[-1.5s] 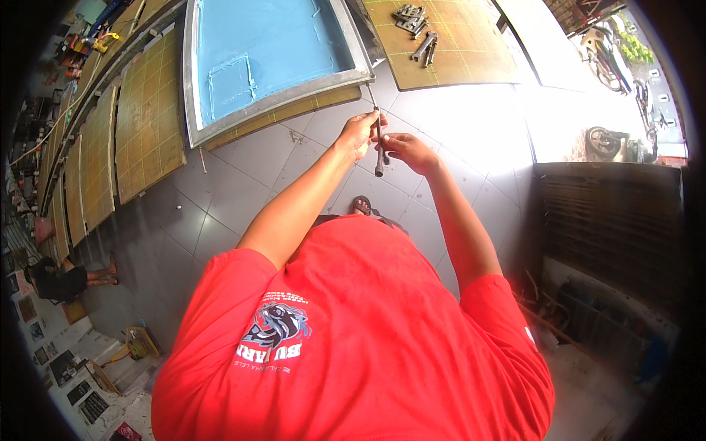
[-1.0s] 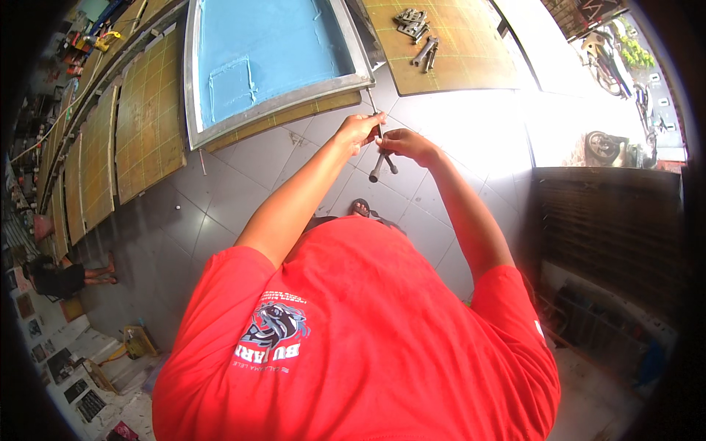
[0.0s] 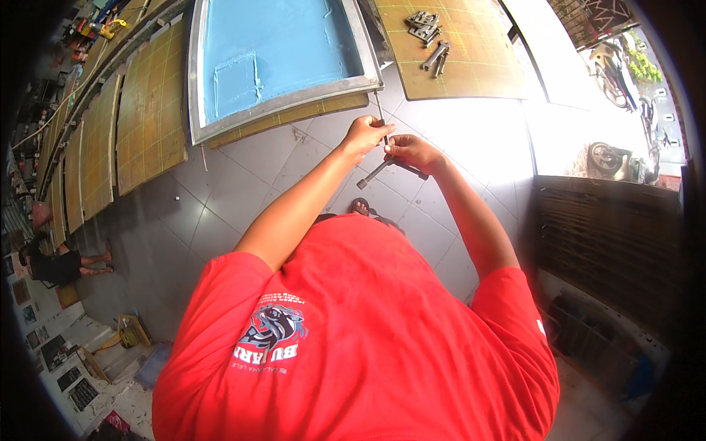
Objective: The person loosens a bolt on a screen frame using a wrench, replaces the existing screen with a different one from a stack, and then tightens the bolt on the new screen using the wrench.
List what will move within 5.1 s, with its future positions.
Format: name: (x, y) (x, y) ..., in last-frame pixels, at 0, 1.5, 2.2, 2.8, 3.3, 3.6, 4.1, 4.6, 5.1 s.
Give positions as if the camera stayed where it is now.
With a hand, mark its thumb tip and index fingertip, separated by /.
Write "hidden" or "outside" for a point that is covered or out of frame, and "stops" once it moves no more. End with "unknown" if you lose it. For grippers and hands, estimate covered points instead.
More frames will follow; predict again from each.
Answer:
Y-shaped socket wrench: (389, 159) (381, 158) (390, 156) (397, 154) (393, 155) (402, 153) (397, 153) (385, 159) (361, 180)
left hand: (393, 127)/(388, 131) (385, 120)/(385, 127) (390, 120)/(390, 124) (381, 119)/(388, 125) (381, 114)/(390, 119) (393, 109)/(393, 118) (393, 110)/(388, 120) (378, 102)/(389, 118) (385, 137)/(388, 152)
right hand: (386, 147)/(387, 153) (400, 150)/(388, 163) (412, 158)/(402, 162) (420, 165)/(421, 164) (386, 185)/(385, 171) (416, 175)/(416, 153) (393, 191)/(387, 166) (391, 197)/(377, 182) (389, 112)/(381, 118)

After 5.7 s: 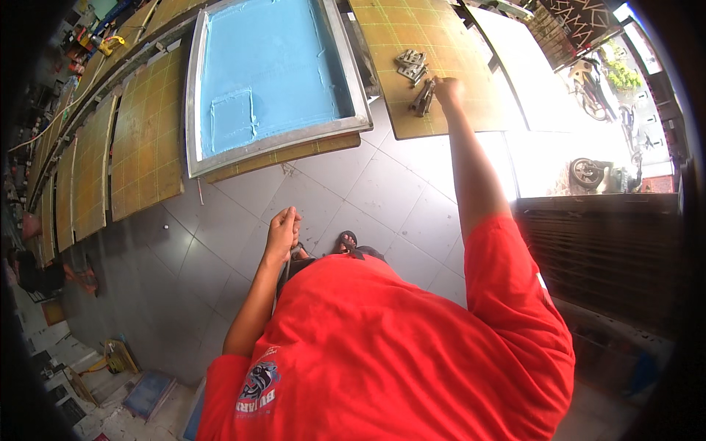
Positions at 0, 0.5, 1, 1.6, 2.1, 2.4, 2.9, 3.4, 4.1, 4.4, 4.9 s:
Y-shaped socket wrench: (292, 249) (320, 224) (243, 237) (229, 231) (226, 229) (224, 231) (232, 230) (225, 232) (215, 254) (199, 267) (197, 268)
left hand: (292, 207)/(298, 219) (307, 161)/(320, 177) (231, 211)/(241, 216) (221, 204)/(229, 211) (222, 202)/(230, 208) (219, 203)/(225, 207) (216, 202)/(225, 203) (218, 198)/(225, 204) (208, 220)/(216, 227) (189, 235)/(197, 242) (186, 238)/(195, 244)
right hand: (435, 77)/(439, 87) (330, 228)/(326, 230) (253, 241)/(256, 240) (234, 235)/(236, 239) (227, 232)/(228, 242) (230, 227)/(226, 237) (238, 236)/(240, 237) (234, 245)/(242, 239) (218, 191)/(217, 198) (213, 193)/(214, 200) (221, 192)/(222, 198)

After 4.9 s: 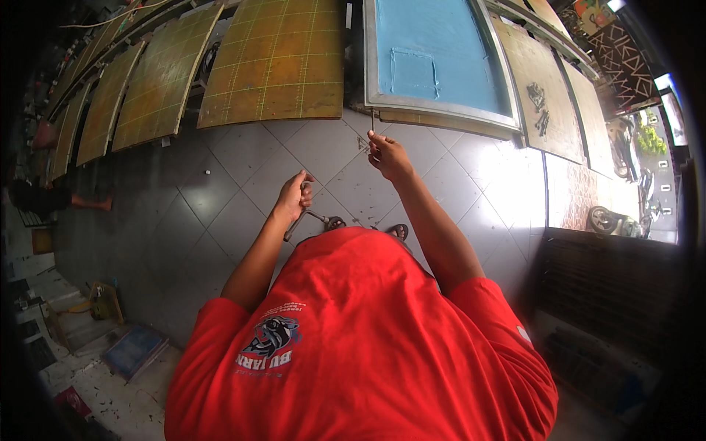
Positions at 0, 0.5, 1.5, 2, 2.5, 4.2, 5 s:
Y-shaped socket wrench: (304, 209) (300, 213) (296, 216) (293, 219) (294, 219) (351, 251) (360, 251)
long steel bolt: (372, 123) (370, 124) (371, 122) (370, 122) (370, 121) (540, 117) hidden
left hand: (303, 172)/(311, 181) (298, 174)/(306, 184) (292, 177)/(300, 187) (289, 180)/(297, 190) (288, 181)/(296, 191) (348, 214)/(352, 223) (355, 218)/(359, 229)
right hand: (374, 134)/(369, 140) (370, 131)/(367, 136) (369, 131)/(367, 133) (371, 129)/(368, 131) (368, 129)/(367, 131) (535, 119)/(537, 125) (531, 106)/(533, 101)

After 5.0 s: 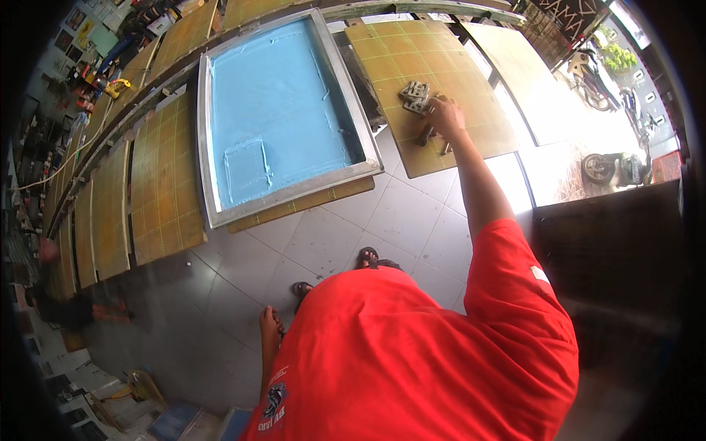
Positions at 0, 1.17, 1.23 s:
Y-shaped socket wrench: (280, 331) (313, 256) (319, 252)
left hand: (268, 305)/(276, 311) (280, 231)/(295, 237) (296, 210)/(312, 216)
right hand: (427, 113)/(430, 104) (356, 238)/(351, 222) (343, 249)/(336, 235)

